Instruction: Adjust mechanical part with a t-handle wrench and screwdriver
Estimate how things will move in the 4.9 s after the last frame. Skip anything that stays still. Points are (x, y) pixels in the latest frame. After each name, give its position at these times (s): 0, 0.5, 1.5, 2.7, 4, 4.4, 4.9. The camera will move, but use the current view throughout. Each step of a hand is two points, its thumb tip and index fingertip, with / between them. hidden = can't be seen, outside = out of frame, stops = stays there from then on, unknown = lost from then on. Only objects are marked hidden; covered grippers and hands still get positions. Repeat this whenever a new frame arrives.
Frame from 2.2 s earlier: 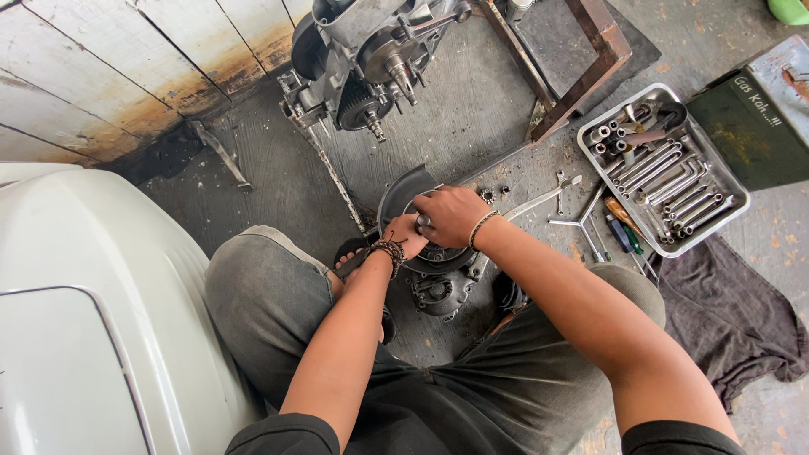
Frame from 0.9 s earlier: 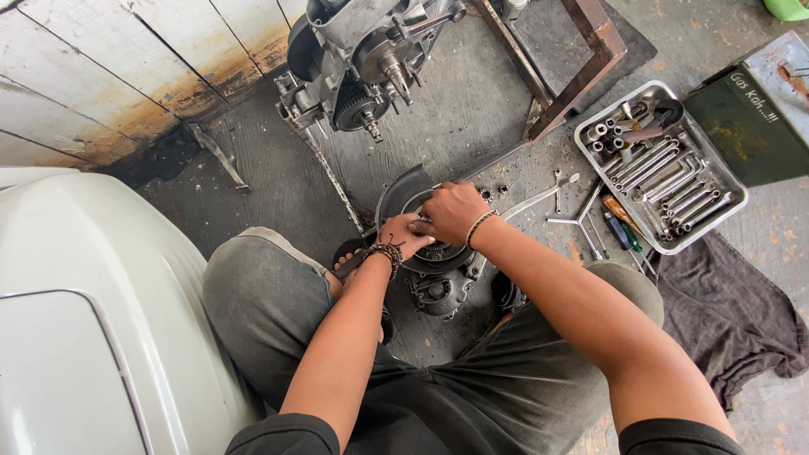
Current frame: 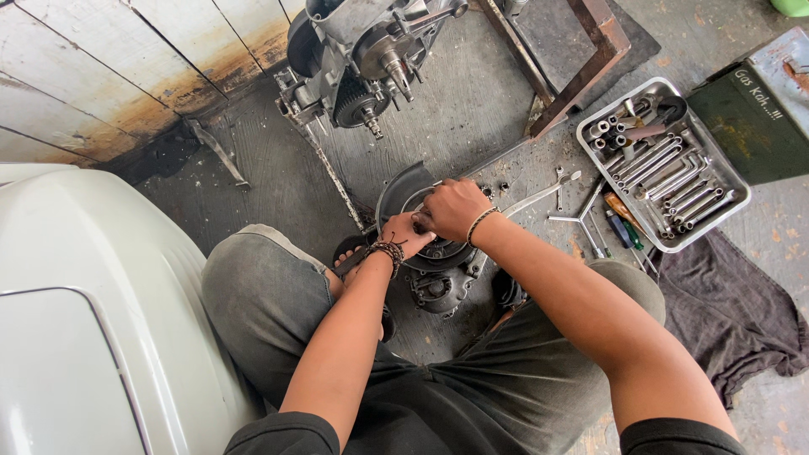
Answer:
right hand: (421, 218)/(436, 213) (419, 227)/(423, 212) (419, 228)/(424, 211) (415, 235)/(425, 215) (405, 222)/(426, 213) stops

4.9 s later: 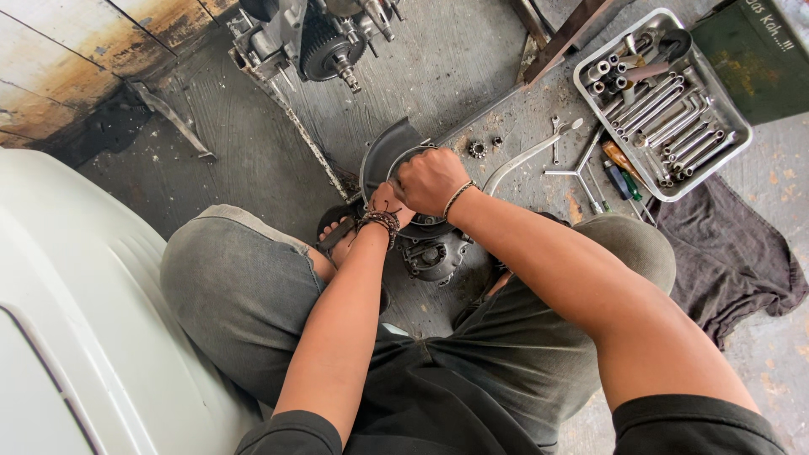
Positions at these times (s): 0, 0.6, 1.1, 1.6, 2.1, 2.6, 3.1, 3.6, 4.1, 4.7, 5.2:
metal screwdriver with rusty shaft: hidden hidden hidden (410, 176) (456, 128) (490, 120) (469, 147) (570, 145) (502, 216) (493, 218) (484, 220)
engine crankcase half with stator and kick-start lever: (422, 221) (422, 221) (422, 221) (422, 221) (422, 221) (422, 221) (422, 221) (422, 221) (422, 221) (423, 194) (420, 197)
left hand: (429, 198)/(418, 208) (431, 196)/(419, 206) (431, 197)/(419, 206) (424, 194)/(413, 200) (428, 156)/(421, 179) (422, 137)/(432, 163) (424, 122)/(422, 156) (406, 150)/(406, 138) (424, 165)/(424, 164) (364, 157)/(354, 160) (360, 162)/(352, 168)
right hand: (392, 191)/(417, 183) (394, 185)/(419, 181) (393, 184)/(419, 180) (395, 186)/(425, 172) (462, 101)/(481, 119) (524, 82)/(535, 107) (487, 160)/(487, 157) (564, 167)/(570, 159) (497, 224)/(506, 225) (511, 183)/(495, 195) (486, 184)/(477, 203)

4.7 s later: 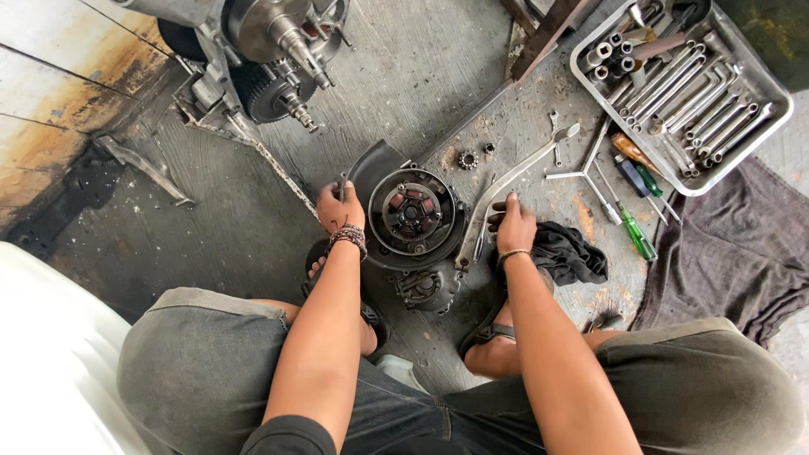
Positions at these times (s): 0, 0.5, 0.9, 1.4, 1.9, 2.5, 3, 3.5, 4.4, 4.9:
metal screwdriver with rusty shaft: (494, 232) (478, 237) (462, 241) stops
engine crankcase half with stator and kick-start lever: (412, 222) (412, 224) (392, 203) (382, 176) (367, 182) (369, 194) (367, 195) (371, 195) (362, 192) (362, 192)
left hand: (346, 185)/(337, 188) (344, 188)/(339, 192) (309, 186)/(318, 195) (300, 174)/(302, 181) (284, 195)/(299, 204) (292, 212)/(308, 222) (293, 215)/(307, 225) (301, 218)/(315, 230) (356, 187)/(340, 180) (452, 197)/(456, 191)
right hand: (510, 196)/(495, 209) (481, 199)/(476, 219) (453, 158)/(448, 178) (440, 123)/(438, 119) (417, 122)/(415, 115) (414, 143)/(409, 129) (418, 140)/(413, 127) (468, 184)/(464, 174) (464, 194)/(470, 188) (456, 195)/(460, 190)

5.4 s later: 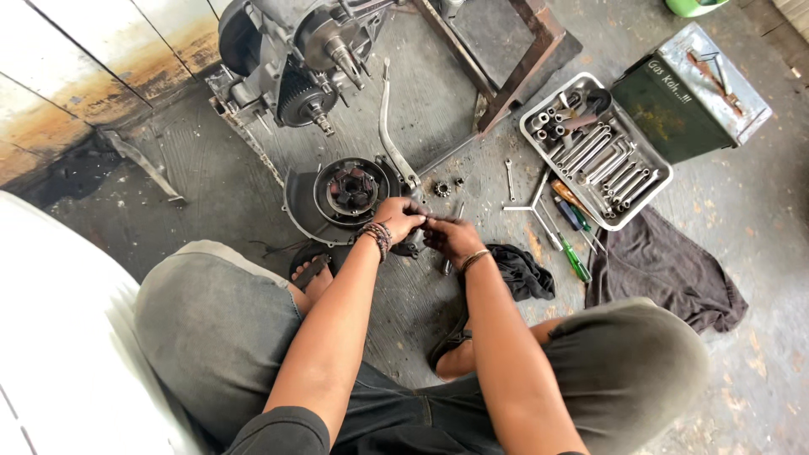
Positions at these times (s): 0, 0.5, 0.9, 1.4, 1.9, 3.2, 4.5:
left hand: (425, 216)/(426, 212) (396, 209)/(402, 207) (403, 232)/(404, 236) (402, 228)/(402, 235) (408, 225)/(401, 235) (406, 230)/(404, 238) (407, 231)/(407, 238)
right hand: (427, 221)/(426, 218) (426, 241)/(430, 237) (413, 252)/(418, 248) (414, 250)/(418, 246) (417, 249)/(418, 243) (413, 255)/(419, 250) (410, 256)/(418, 251)

